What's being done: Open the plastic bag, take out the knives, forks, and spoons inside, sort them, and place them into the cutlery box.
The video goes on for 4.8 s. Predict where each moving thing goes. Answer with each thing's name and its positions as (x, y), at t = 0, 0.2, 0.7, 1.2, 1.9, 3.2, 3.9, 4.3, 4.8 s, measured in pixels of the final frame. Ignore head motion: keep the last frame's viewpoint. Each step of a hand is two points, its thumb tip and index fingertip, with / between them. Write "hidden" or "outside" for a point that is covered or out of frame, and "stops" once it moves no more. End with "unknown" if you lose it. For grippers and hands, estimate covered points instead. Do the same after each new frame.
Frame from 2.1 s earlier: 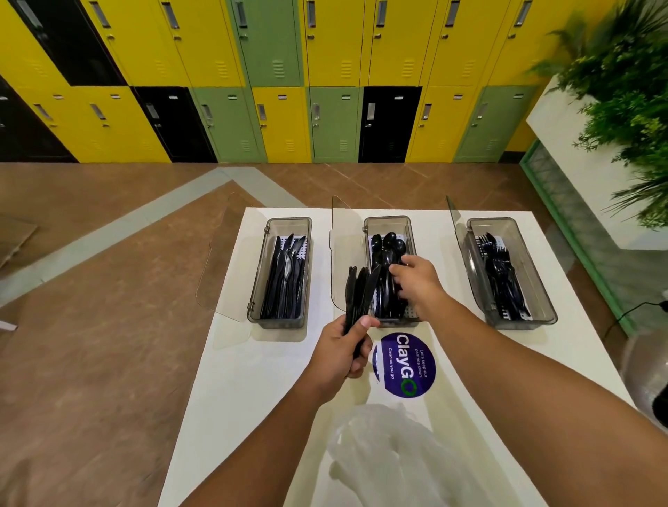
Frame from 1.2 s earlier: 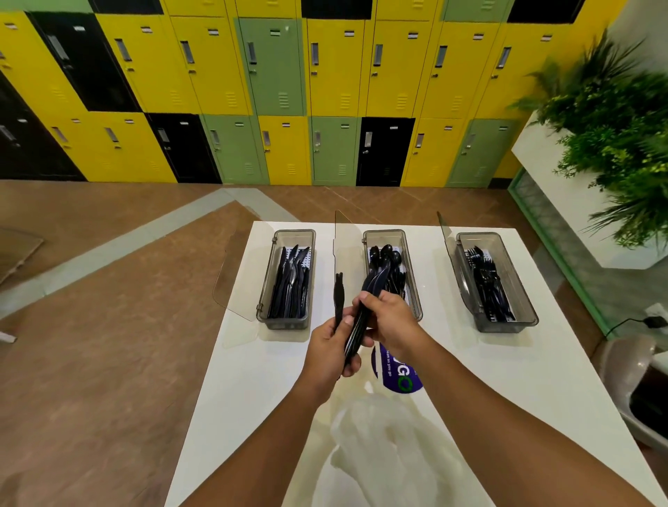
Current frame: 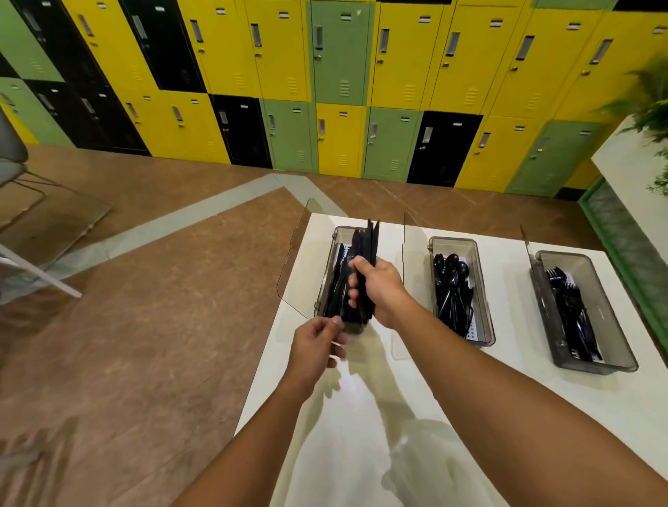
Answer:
bunch of black plastic knives: (364, 268) (353, 274) (344, 281) (347, 277) hidden hidden hidden hidden hidden
clear cutlery box lid: (303, 261) (303, 261) (300, 259) (301, 255) (303, 253) (351, 275) stops
clear cutlery box lid: (416, 270) (416, 270) (416, 270) (416, 270) (416, 270) (416, 270) (416, 270) (424, 273) (464, 286)
left hand: (337, 317)/(343, 330) (315, 320)/(305, 332) (301, 309)/(303, 308) (301, 309)/(301, 308) (296, 303)/(297, 289) (347, 323)/(343, 297) (425, 334)/(406, 303) (434, 319)/(427, 300) (479, 338)/(462, 307)
right hand: (356, 261)/(351, 269) (347, 277)/(348, 279) (341, 287)/(350, 273) (354, 294)/(343, 286) (359, 328)/(369, 300) (372, 348)/(369, 317) (478, 356)/(495, 348) (482, 342)/(489, 316) (486, 343)/(490, 314)

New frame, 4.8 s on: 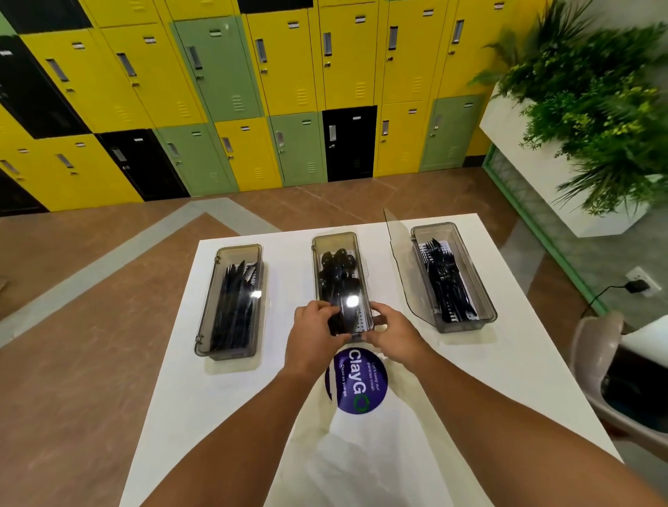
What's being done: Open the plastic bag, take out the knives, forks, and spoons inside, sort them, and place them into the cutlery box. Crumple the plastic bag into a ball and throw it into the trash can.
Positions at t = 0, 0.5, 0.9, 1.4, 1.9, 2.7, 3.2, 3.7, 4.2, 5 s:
clear cutlery box lid: (408, 268) (408, 268) (408, 268) (439, 258) (449, 268) (453, 273) stops
translucent white plastic bag: (324, 481) (324, 481) (324, 481) (324, 481) (324, 481) (324, 481) (359, 490) (367, 405) (372, 370) (381, 360)
left hand: (352, 330)/(336, 302) (367, 328)/(347, 307) (427, 327)/(402, 293) (456, 313)/(448, 287) (466, 320)/(460, 301) (371, 392)/(370, 365) (333, 488)/(323, 441) (376, 446)/(362, 403) (355, 388)/(361, 380) (372, 397)/(361, 369)
right hand: (361, 332)/(365, 302) (397, 362)/(396, 350) (471, 338)/(490, 322) (475, 327)/(482, 296) (480, 324)/(483, 298) (399, 410)/(414, 391) outside/(373, 470) (386, 418)/(358, 404) (361, 414)/(375, 389) (395, 371)/(405, 387)

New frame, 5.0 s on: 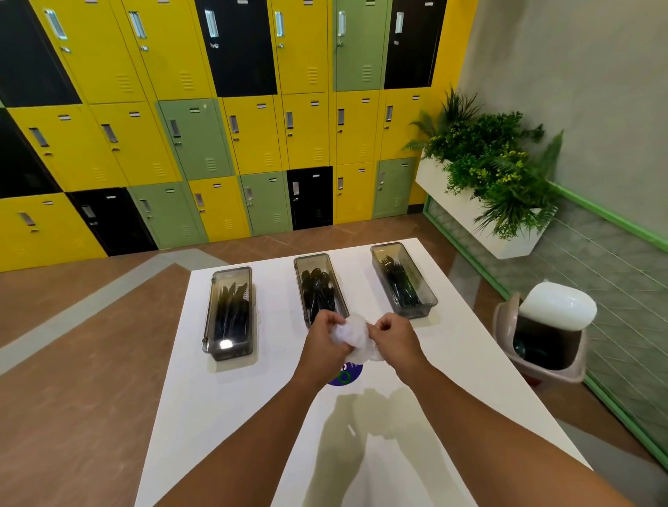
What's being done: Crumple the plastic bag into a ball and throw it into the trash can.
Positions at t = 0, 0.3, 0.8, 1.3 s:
translucent white plastic bag: (357, 338) (384, 321) (467, 319) (528, 351)
left hand: (354, 342)/(345, 324) (389, 307)/(398, 303) (479, 309)/(482, 306) (525, 342)/(528, 324)
right hand: (368, 326)/(376, 334) (396, 293)/(394, 297) (489, 305)/(487, 297) (549, 340)/(547, 328)

